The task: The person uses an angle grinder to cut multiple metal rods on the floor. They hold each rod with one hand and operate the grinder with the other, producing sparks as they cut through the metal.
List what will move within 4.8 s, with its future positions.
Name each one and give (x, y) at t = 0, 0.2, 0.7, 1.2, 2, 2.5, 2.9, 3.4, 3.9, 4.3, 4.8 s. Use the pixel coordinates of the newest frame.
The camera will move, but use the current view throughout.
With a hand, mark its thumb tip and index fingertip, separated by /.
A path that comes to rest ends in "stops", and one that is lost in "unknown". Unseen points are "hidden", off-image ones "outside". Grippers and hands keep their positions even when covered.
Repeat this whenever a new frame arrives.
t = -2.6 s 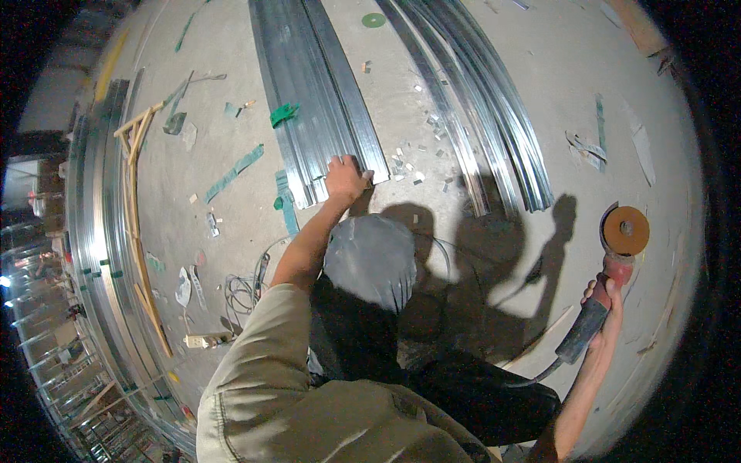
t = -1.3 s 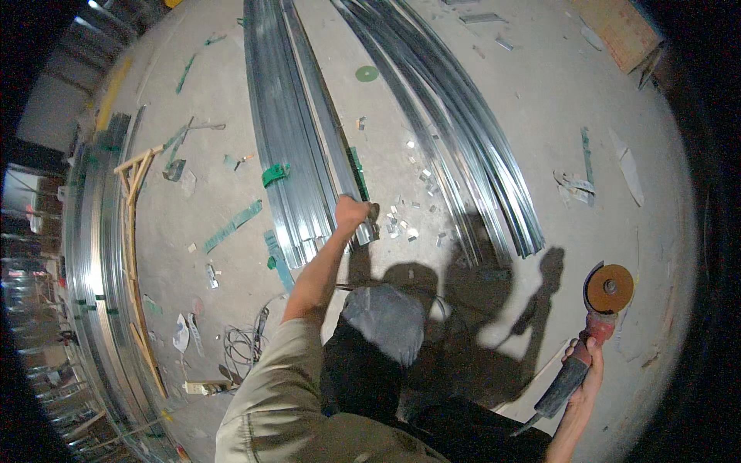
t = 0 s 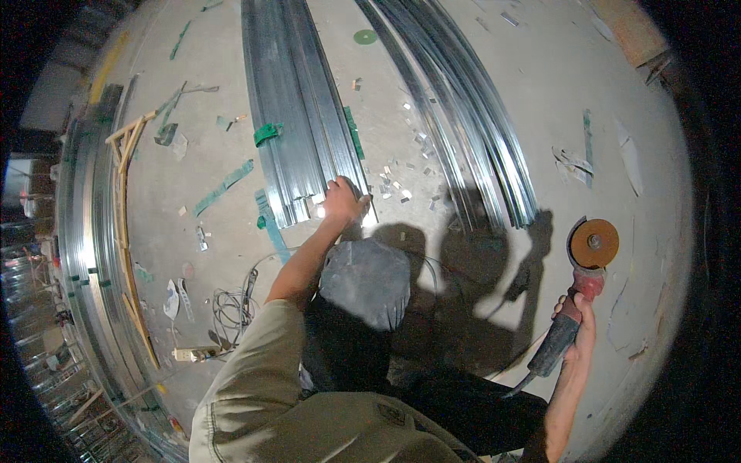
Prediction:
red angle grinder: (579, 295) (579, 297) (577, 295) (577, 285) (576, 308) (561, 326) (550, 324) (552, 321) (551, 320) (552, 318) (552, 312)
long galvanized metal channel: (329, 106) (326, 103) (328, 97) (322, 81) (452, 105) (465, 121) stops
left hand: (366, 198)/(336, 184) (370, 189)/(341, 180) (365, 188)/(341, 180) (342, 119)/(345, 123) (482, 123)/(483, 118) (486, 133)/(494, 130) (489, 138)/(492, 130) (496, 139)/(495, 132) (486, 139)/(491, 139) (485, 136)/(490, 135) (486, 137)/(488, 133)
right hand: (580, 294)/(573, 293) (579, 297)/(572, 294) (577, 295)/(570, 294) (575, 289)/(568, 287) (559, 317)/(568, 310) (549, 343)/(572, 331) (538, 347)/(562, 332) (541, 340)/(565, 329) (544, 335)/(565, 326) (543, 335)/(567, 322) (543, 334)/(567, 319)

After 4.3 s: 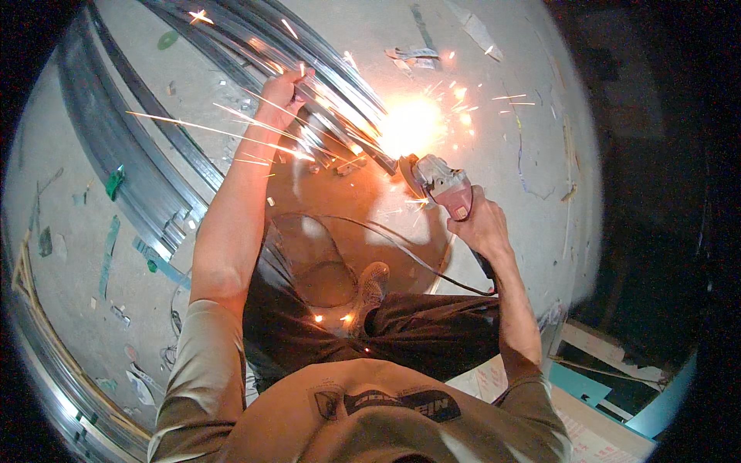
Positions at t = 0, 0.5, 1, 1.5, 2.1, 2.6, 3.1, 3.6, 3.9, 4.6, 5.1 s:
long galvanized metal channel: (272, 68) (273, 67) (272, 66) (272, 66) (276, 67) (285, 68) stops
left hand: (300, 69)/(307, 66) (301, 70)/(303, 65) (305, 68)/(309, 68) (305, 68)/(306, 66) (310, 66)/(311, 79) (325, 66)/(321, 84) (324, 65)/(323, 82) (323, 66)/(322, 79) (326, 66)/(323, 76) (333, 71)/(330, 83) (327, 71)/(324, 85)

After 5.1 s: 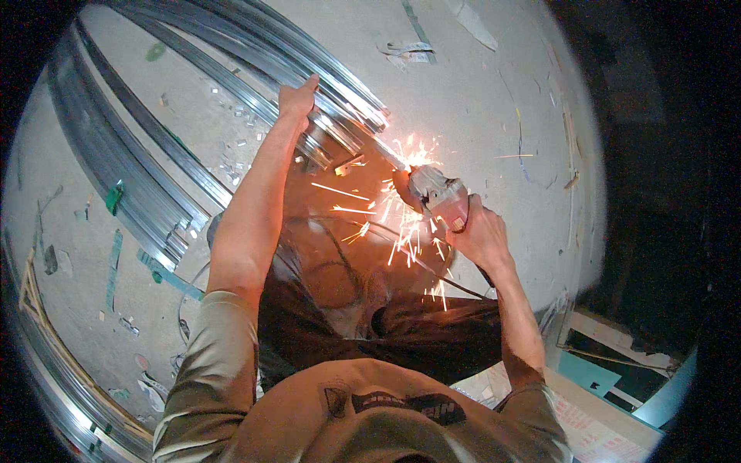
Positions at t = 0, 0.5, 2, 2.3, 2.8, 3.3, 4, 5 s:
red angle grinder: (449, 206) (472, 195) (498, 158) (499, 165) (493, 167) (474, 161) (452, 195) (450, 193)
long galvanized metal channel: (276, 73) (232, 54) (231, 72) (231, 72) (231, 72) hidden hidden hidden
long galvanized metal channel: (138, 111) (138, 111) (138, 111) (138, 111) (146, 114) (185, 82) (253, 69) (272, 77)
left hand: (316, 74)/(315, 88) (284, 58)/(276, 59) (265, 116)/(249, 108) (209, 140)/(188, 146) (206, 165)/(195, 175) (218, 79)/(228, 77) (300, 75)/(310, 82) (323, 81)/(333, 91)
right hand: (449, 229)/(471, 208) (472, 222)/(487, 200) (499, 154)/(486, 153) (503, 162)/(488, 160) (495, 163)/(483, 163) (469, 165)/(464, 161) (447, 215)/(466, 193) (446, 212)/(468, 192)

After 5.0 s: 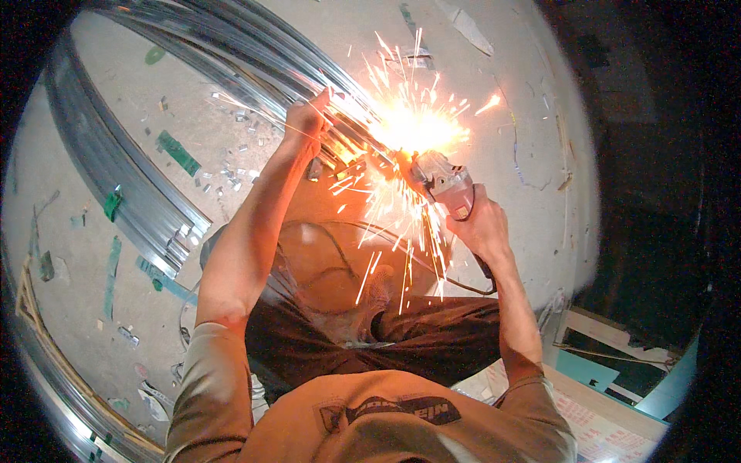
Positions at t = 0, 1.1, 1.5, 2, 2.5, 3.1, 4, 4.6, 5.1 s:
left hand: (330, 87)/(339, 97) (329, 95)/(329, 103) (327, 93)/(327, 104) (332, 95)/(333, 103) (316, 73)/(324, 85) (336, 86)/(341, 100) (342, 93)/(344, 98) stops
right hand: (451, 216)/(472, 197) (452, 204)/(473, 189) (449, 199)/(472, 185) (456, 208)/(471, 188) stops

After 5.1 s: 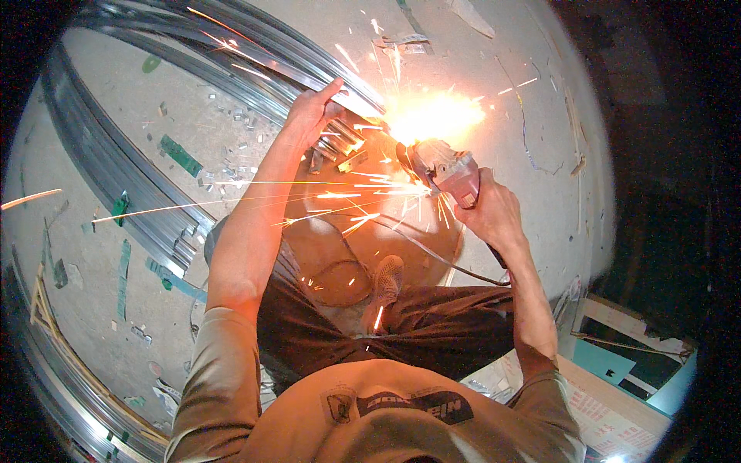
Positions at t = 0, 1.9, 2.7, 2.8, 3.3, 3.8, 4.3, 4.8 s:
red angle grinder: (461, 184) (481, 169) (491, 133) (486, 122) (382, 89) (357, 106) (348, 110) (378, 103)
long galvanized metal channel: (277, 67) (197, 68) (231, 67) (231, 67) hidden hidden hidden hidden
left hand: (338, 81)/(342, 86) (241, 54)/(248, 67) (285, 81)/(262, 74) (278, 87)/(254, 77) (206, 199)/(179, 189) (356, 176)/(326, 189) (371, 186)/(347, 183) (282, 200)/(278, 188)
right hand: (461, 204)/(481, 180) (482, 192)/(493, 173) (490, 122)/(471, 129) (484, 112)/(464, 118) (383, 64)/(370, 72) (338, 72)/(327, 83) (334, 84)/(319, 94) (367, 89)/(358, 105)

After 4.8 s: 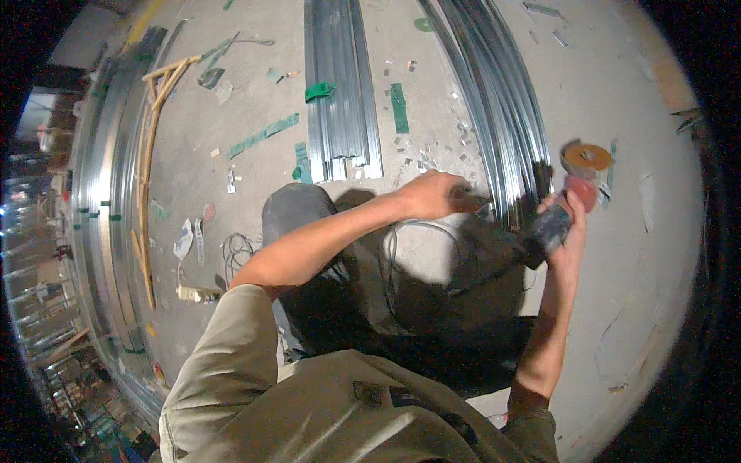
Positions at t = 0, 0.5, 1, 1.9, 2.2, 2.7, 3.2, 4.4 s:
red angle grinder: (570, 206) (629, 254) (607, 301) (602, 322) (606, 314) (598, 318) (608, 305) (605, 308)
bundle of metal channels with green strap: (338, 88) (338, 88) (340, 75) (322, 47) (312, 64) (313, 63) (283, 23) (313, 75)
left hand: (466, 206)/(466, 196) (471, 193)/(466, 177) (380, 162)/(387, 153) (333, 165)/(339, 161) (335, 170)/(348, 165) (337, 185)/(329, 161) (286, 105)/(250, 89) (348, 153)/(329, 146)
right hand: (571, 192)/(558, 196) (640, 241)/(631, 232) (621, 296)/(615, 282) (615, 320)/(608, 309) (620, 309)/(609, 300) (613, 311)/(604, 304) (617, 301)/(611, 295) (615, 297)/(608, 291)

